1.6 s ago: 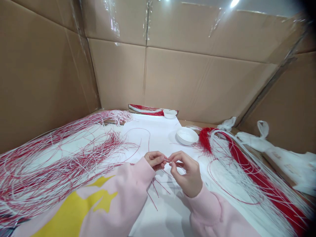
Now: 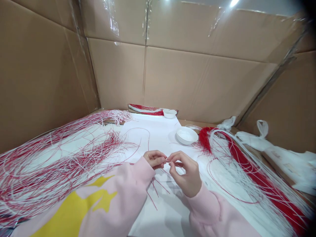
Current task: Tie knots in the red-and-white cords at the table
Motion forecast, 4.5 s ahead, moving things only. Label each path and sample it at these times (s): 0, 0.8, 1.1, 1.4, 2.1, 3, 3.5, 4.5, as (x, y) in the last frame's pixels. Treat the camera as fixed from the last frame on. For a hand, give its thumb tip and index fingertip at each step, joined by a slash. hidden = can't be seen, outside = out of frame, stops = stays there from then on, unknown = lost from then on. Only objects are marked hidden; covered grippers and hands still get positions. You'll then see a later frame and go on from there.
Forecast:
right hand: (173, 165)/(172, 165) (173, 164)/(173, 165) (174, 164)/(173, 165) (173, 165)/(173, 166) (172, 165)/(171, 166) (171, 162)/(171, 164) (170, 162)/(170, 164) (168, 161)/(167, 159)

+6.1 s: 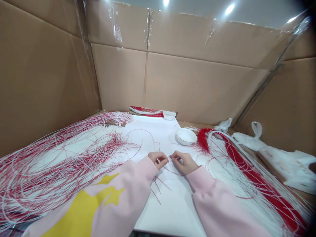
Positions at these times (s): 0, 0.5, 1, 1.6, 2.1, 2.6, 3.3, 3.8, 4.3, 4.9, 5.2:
red-and-white cord: (165, 167) (166, 167) (168, 169) (168, 169) (168, 169) (165, 169) (162, 176) stops
left hand: (166, 160)/(168, 162) (163, 164)/(168, 158) (167, 170)/(171, 164) (166, 173)/(171, 164) (166, 175)/(170, 162) (164, 165)/(166, 159) (161, 164)/(166, 159) (163, 166)/(165, 164) (164, 167)/(164, 166) (163, 166)/(163, 166) (163, 160)/(163, 161)

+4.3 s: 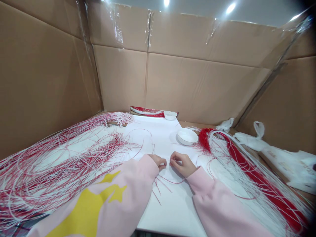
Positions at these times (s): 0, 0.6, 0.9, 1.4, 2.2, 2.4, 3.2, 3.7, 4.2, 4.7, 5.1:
left hand: (165, 166)/(165, 166) (164, 166)/(164, 166) (164, 160)/(164, 161) (163, 156)/(164, 163) (167, 155)/(166, 156) (170, 158)/(167, 158) (172, 161)/(168, 159) (173, 169)/(171, 168) (172, 168)/(170, 167) (168, 162)/(167, 161) (166, 157)/(164, 156)
right hand: (172, 160)/(171, 163) (172, 160)/(171, 163) (173, 159)/(172, 161) (173, 159)/(173, 161) (174, 158)/(173, 160) (174, 158)/(173, 160) (175, 161)/(172, 162) (173, 162)/(171, 163) (173, 162)/(172, 164) (175, 157)/(175, 159) (178, 154)/(177, 156)

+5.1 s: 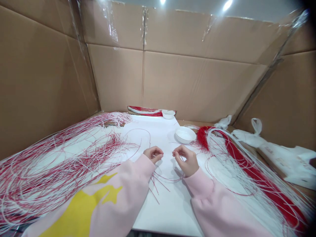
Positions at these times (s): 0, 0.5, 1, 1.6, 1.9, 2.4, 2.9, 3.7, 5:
red-and-white cord: (159, 174) (157, 172) (157, 171) (158, 167) (164, 170) (170, 175) (169, 174) (169, 173) (164, 168)
left hand: (164, 156)/(162, 155) (157, 144)/(158, 149) (157, 144)/(158, 149) (153, 140)/(148, 149) (167, 162)/(157, 164) (170, 178)/(166, 177) (167, 176)/(165, 178) (165, 178)/(167, 180) unknown
right hand: (176, 153)/(175, 155) (176, 150)/(177, 152) (176, 148)/(176, 149) (183, 143)/(184, 145) (185, 142)/(185, 144) (183, 143)/(185, 144) (183, 143)/(184, 144) (183, 143)/(184, 145) (183, 140)/(183, 144)

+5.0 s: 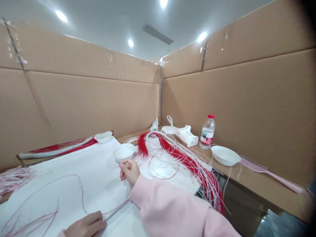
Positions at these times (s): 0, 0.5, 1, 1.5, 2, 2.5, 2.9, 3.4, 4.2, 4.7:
red-and-white cord: (103, 215) (82, 196) (81, 204) (101, 194) (98, 190) (99, 193) (96, 196) (101, 198) stops
right hand: (118, 163)/(121, 166) (116, 165)/(120, 167) (110, 179)/(113, 183) (102, 190)/(103, 194) (97, 188)/(102, 190) (98, 192)/(103, 193) (101, 196)/(105, 196) (106, 201)/(106, 200) (107, 200)/(105, 201) (106, 201)/(104, 203)

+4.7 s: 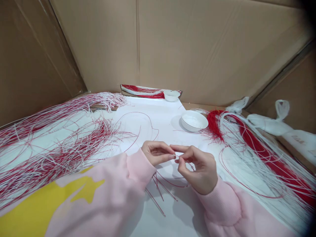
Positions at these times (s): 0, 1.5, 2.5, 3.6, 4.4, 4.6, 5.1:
red-and-white cord: (177, 157) (171, 152) (167, 155) (166, 170) (160, 173) (161, 172) (174, 152)
left hand: (175, 157)/(174, 155) (171, 151)/(169, 152) (167, 146)/(168, 145) (167, 162)/(171, 154) (168, 158)/(167, 157) (170, 155)/(168, 158) (174, 151)/(172, 150)
right hand: (180, 161)/(180, 163) (175, 157)/(175, 157) (190, 146)/(189, 148) (183, 153)/(180, 153) (179, 153)/(178, 156) (181, 153)/(181, 156) (182, 160)/(184, 162)

